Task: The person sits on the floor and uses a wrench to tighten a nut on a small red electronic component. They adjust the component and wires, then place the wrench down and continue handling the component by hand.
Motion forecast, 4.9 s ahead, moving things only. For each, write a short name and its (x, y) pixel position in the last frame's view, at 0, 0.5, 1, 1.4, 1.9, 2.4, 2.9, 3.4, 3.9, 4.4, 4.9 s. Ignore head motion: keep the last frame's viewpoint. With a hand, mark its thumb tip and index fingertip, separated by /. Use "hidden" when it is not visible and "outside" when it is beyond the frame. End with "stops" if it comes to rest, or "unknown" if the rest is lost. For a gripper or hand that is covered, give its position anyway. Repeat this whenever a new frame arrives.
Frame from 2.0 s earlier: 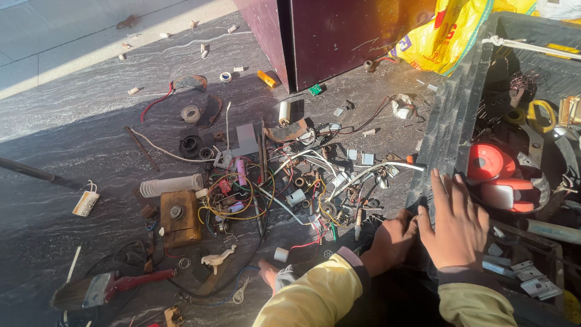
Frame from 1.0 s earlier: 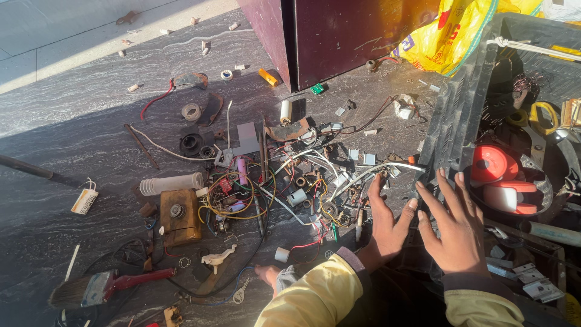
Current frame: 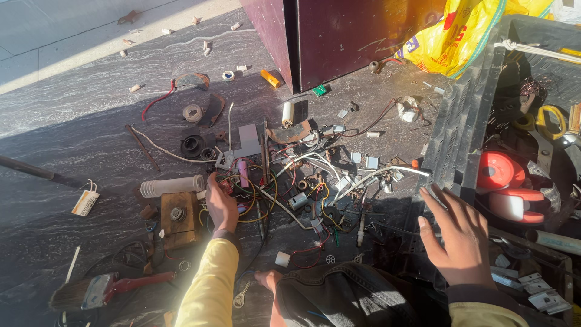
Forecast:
red toggle switch with wires: (227, 187) (228, 187) (233, 183) (237, 179) (242, 174) (301, 156) (356, 165) (395, 195) (405, 211) (409, 216) (412, 213)
left hand: (221, 191)/(210, 166) (226, 193)/(220, 163) (242, 195)/(223, 163) (231, 191)/(209, 163) (235, 175)/(220, 143) (293, 169)/(285, 128) (332, 185)/(349, 155) (376, 205)/(386, 164) (391, 220)/(405, 188) (398, 245)/(392, 185) (371, 208)/(399, 175)
right hand: (421, 221)/(425, 189) (419, 223)/(419, 197) (415, 221)/(413, 200) (412, 221)/(408, 202) (413, 220)/(406, 201) (410, 218)/(405, 200) (408, 217)/(405, 192) (405, 218)/(414, 188) (410, 218)/(414, 204) (432, 218)/(425, 217) (442, 220)/(433, 221)

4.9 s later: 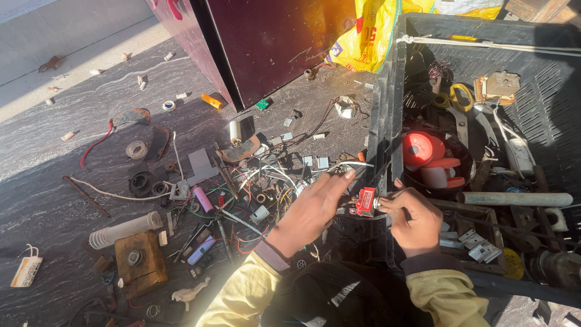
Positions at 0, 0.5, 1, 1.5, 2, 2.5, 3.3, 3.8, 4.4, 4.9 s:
red toggle switch with wires: (367, 202) (373, 203) (368, 206) (372, 209) (369, 204) (370, 200) (369, 181) (379, 184) (372, 193) (372, 205)
left hand: (333, 206)/(348, 169) (377, 227)/(356, 163) (369, 223)/(363, 179) (381, 228)/(355, 172) (370, 214)/(354, 172) (371, 214)/(363, 178) (356, 184)/(330, 155) (369, 195)/(349, 156) (353, 203)/(385, 180) (350, 208)/(369, 191)
right hand: (398, 202)/(390, 205) (390, 200)/(391, 202) (376, 205)/(379, 197) (393, 211)/(383, 199) (380, 205)/(383, 195) (383, 202)/(385, 190) (359, 199)/(378, 167) (370, 198)/(385, 169) (360, 207)/(371, 178) (358, 209)/(368, 184)

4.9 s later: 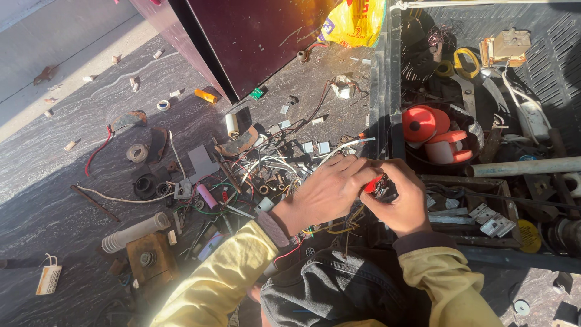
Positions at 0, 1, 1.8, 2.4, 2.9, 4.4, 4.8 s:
red toggle switch with wires: (379, 186) (380, 183) (388, 187) (394, 186) (382, 172) (373, 171) (374, 171)
left hand: (356, 191)/(373, 172) (362, 186)/(367, 158) (369, 194)/(381, 168) (375, 197)/(388, 167) (285, 183)/(285, 143) (226, 137)/(203, 118) (291, 180)/(280, 153)
right hand: (364, 191)/(372, 165) (368, 191)/(376, 165) (375, 192)/(380, 168) (377, 190)/(387, 171) (369, 182)/(384, 157) (363, 182)/(377, 155) (362, 183)/(376, 157)

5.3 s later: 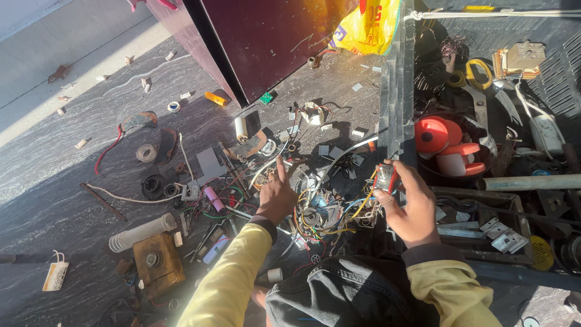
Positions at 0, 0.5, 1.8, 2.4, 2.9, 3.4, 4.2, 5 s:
red toggle switch with wires: (385, 178) (381, 177) (386, 178) (388, 177) (395, 177) stops
steel open-ended wrench: (291, 177) (276, 183) (333, 203) (338, 202) (350, 211) (283, 233) (325, 175) (332, 178)
left hand: (290, 190)/(276, 154) (276, 190)/(258, 162) (318, 222)/(310, 183) (329, 223)/(312, 184) (345, 230)/(321, 195) (334, 226)/(291, 199) (360, 168)/(322, 153) (369, 171)/(334, 156)
right hand: (376, 189)/(389, 163) (379, 188)/(390, 158) (383, 190)/(394, 161) (378, 193)/(392, 163) (383, 192)/(401, 167) (381, 192)/(402, 165) (386, 190)/(403, 166) (383, 191)/(405, 176)

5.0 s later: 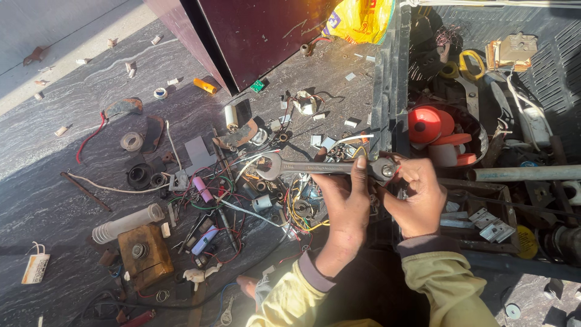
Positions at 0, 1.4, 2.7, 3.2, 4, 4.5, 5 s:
red toggle switch with wires: (388, 172) (398, 168) (412, 165) (404, 168) (396, 168) (401, 164) (389, 175)
steel open-ended wrench: (323, 168) (338, 178) (347, 168) (344, 158) (256, 200) (251, 201) (252, 191)
left hand: (361, 161)/(326, 146) (367, 166)/(336, 158) (383, 160)/(347, 145) (381, 157)/(346, 137) (284, 184)/(248, 191) (276, 200)/(224, 189) (258, 197)/(256, 169)
right hand: (374, 182)/(396, 167) (383, 181)/(411, 149) (393, 168)/(411, 151) (396, 177)/(402, 150) (381, 175)/(399, 155) (387, 170)/(401, 149) (367, 180)/(390, 161)

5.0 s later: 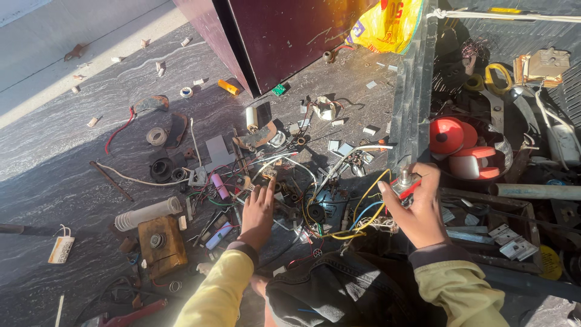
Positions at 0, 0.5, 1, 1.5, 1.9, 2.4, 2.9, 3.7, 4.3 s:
red toggle switch with wires: (405, 185) (400, 193) (396, 194) (399, 196) (400, 198) (399, 196) (396, 195) (391, 197) (388, 195)
steel open-ended wrench: (265, 192) (267, 183) (277, 180) (329, 185) (340, 183) (332, 188) (331, 194) (328, 203) (328, 209)
left hand: (271, 198)/(271, 171) (262, 200)/(281, 170) (292, 201)/(326, 167) (323, 193)/(350, 158) (343, 204)/(360, 160) (327, 198)/(354, 159) (328, 188)/(357, 164) (328, 193)/(367, 179) (325, 198)/(362, 178)
right hand: (382, 188)/(408, 171) (384, 198)/(393, 179) (383, 200)/(389, 183) (382, 202)/(392, 179) (386, 203)/(395, 181) (385, 199)/(394, 179) (383, 193)/(393, 178) (385, 200)/(389, 181) (385, 198)/(388, 179)

